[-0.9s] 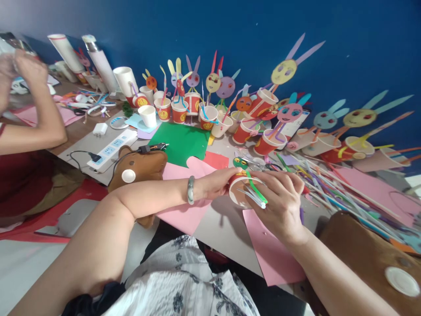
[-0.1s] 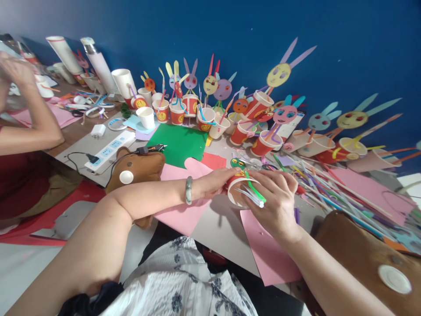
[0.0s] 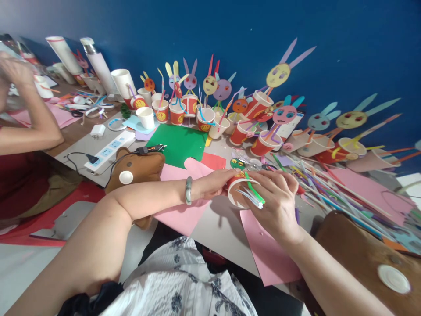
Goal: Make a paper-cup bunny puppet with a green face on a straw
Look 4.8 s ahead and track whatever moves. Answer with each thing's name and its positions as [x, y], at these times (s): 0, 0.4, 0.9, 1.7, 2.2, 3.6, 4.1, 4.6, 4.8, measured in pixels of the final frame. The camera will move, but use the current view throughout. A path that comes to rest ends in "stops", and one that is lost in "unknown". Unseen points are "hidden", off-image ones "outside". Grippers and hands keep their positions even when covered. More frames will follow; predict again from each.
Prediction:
red paper cup: [240, 190] [242, 188] [245, 188] [255, 176] [256, 171] [245, 184] [241, 196] [240, 198] [242, 200]
bunch of green and white straws: [253, 194] [260, 197] [261, 199] [279, 185] [292, 176] [271, 190] [258, 200] hidden hidden

